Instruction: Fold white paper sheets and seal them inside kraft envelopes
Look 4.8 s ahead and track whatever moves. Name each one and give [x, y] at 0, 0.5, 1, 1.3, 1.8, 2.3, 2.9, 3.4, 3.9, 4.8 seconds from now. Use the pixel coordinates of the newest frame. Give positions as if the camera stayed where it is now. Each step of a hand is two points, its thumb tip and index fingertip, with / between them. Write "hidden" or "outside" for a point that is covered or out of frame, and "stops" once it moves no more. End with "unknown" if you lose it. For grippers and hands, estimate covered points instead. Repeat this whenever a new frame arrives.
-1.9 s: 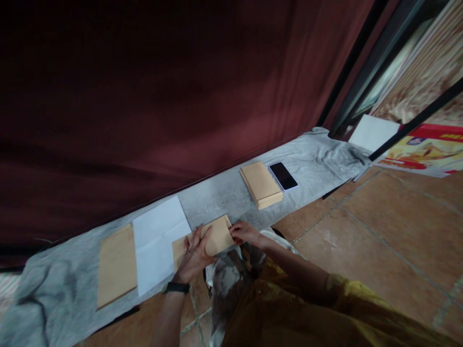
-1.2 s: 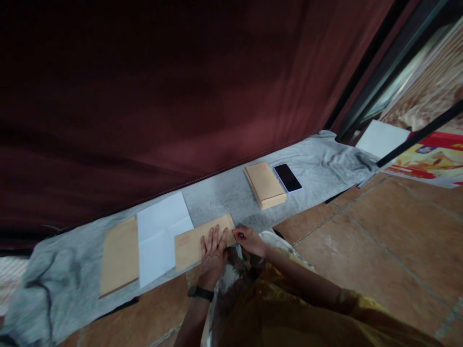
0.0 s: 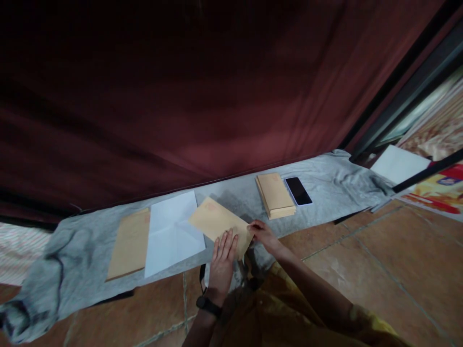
kraft envelope: [221, 226] [233, 217] [233, 218] [234, 218] [233, 218] [232, 217] [233, 216] stops
left hand: [225, 261]/[238, 239] [232, 237]/[232, 223] [237, 227]/[235, 215] [238, 233]/[235, 220] [239, 247]/[238, 233] [236, 250]/[239, 235] [238, 247]/[239, 236] [235, 243]/[236, 232] [242, 249]/[243, 233] [234, 247]/[235, 239]
right hand: [246, 228]/[247, 231] [252, 230]/[251, 225] [246, 235]/[240, 224] [246, 235]/[240, 225] [242, 230]/[234, 223] [237, 221]/[232, 213] [253, 221]/[250, 218] [254, 222]/[252, 221] [249, 246]/[242, 234] [254, 239]/[246, 234]

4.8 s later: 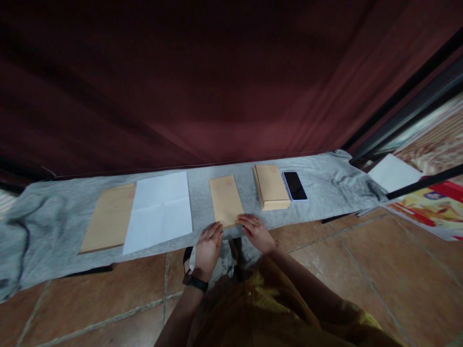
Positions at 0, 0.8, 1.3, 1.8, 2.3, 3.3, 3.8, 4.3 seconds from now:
left hand: [222, 234]/[223, 226] [220, 228]/[222, 226] [219, 225]/[221, 227] [218, 225]/[219, 228] [219, 226]/[220, 220] [242, 240]/[238, 223] [236, 244]/[240, 225] [230, 244]/[230, 225]
right hand: [243, 228]/[235, 222] [243, 221]/[240, 222] [243, 220]/[241, 220] [243, 220]/[242, 220] [244, 219]/[241, 218] [243, 219]/[241, 217] [234, 236]/[229, 221] [234, 238]/[231, 223]

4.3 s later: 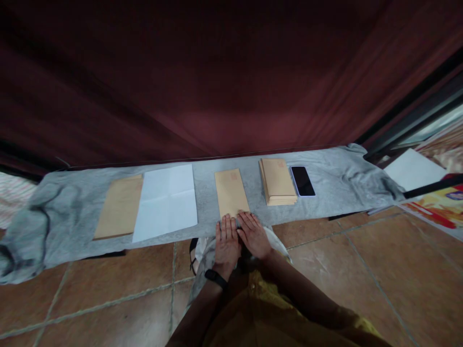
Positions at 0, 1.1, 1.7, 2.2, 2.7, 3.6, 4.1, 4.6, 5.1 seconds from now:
right hand: [238, 231]/[235, 217] [236, 233]/[234, 218] [238, 232]/[234, 218] [244, 230]/[241, 215] [249, 229]/[245, 214] [249, 229]/[245, 214] [239, 233]/[235, 220] [242, 231]/[235, 219] [247, 228]/[243, 214]

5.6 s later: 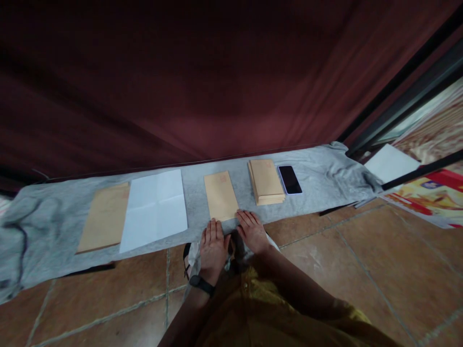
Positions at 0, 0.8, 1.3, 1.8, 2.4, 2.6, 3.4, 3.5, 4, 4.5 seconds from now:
left hand: [227, 235]/[219, 222] [220, 220]/[209, 214] [223, 219]/[218, 215] [225, 219]/[221, 213] [229, 228]/[225, 222] [228, 228]/[225, 223] unknown
right hand: [238, 228]/[235, 215] [236, 216]/[238, 207] [236, 216]/[237, 209] [233, 215]/[234, 215] [238, 212]/[236, 218] [240, 210]/[236, 216] [233, 224]/[225, 215] [234, 222]/[226, 214] [242, 210]/[238, 212] [243, 218]/[243, 219]

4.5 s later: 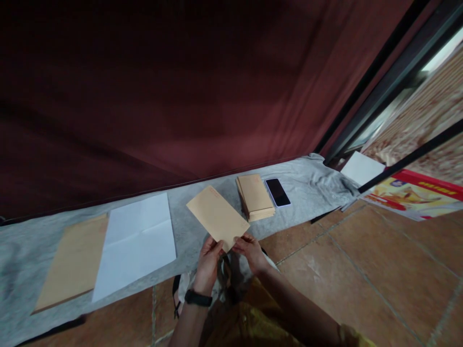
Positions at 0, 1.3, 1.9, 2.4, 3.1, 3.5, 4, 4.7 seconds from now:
kraft envelope: [218, 217] [260, 189] [218, 218] [206, 221] stops
kraft envelope: [255, 193] [255, 193] [255, 193] [255, 193] [253, 194] [254, 195] [224, 206] [223, 215]
left hand: [226, 241]/[222, 232] [225, 242]/[223, 240] [225, 241]/[221, 237] [211, 242]/[205, 241] [223, 236]/[221, 236] [255, 220]/[252, 220] [226, 235]/[222, 237] [223, 236]/[220, 242]
right hand: [235, 239]/[236, 239] [267, 211]/[272, 215] [238, 230]/[236, 231] [259, 213]/[255, 211] [259, 207]/[256, 211] [257, 224]/[251, 224] [231, 239]/[223, 234] [235, 254]/[229, 237]

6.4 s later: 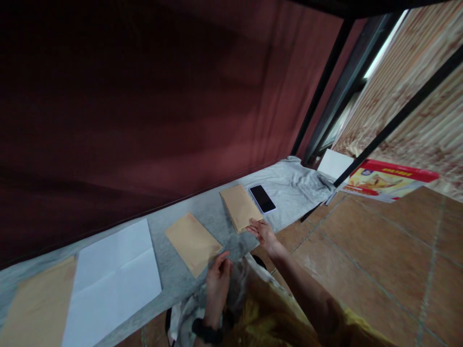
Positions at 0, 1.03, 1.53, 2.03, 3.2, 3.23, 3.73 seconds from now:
left hand: [230, 258]/[229, 255] [241, 228]/[239, 223] [242, 229]/[241, 228] [241, 230]/[240, 226] [240, 233]/[239, 225] [240, 234]/[238, 225] [182, 274]/[184, 270]

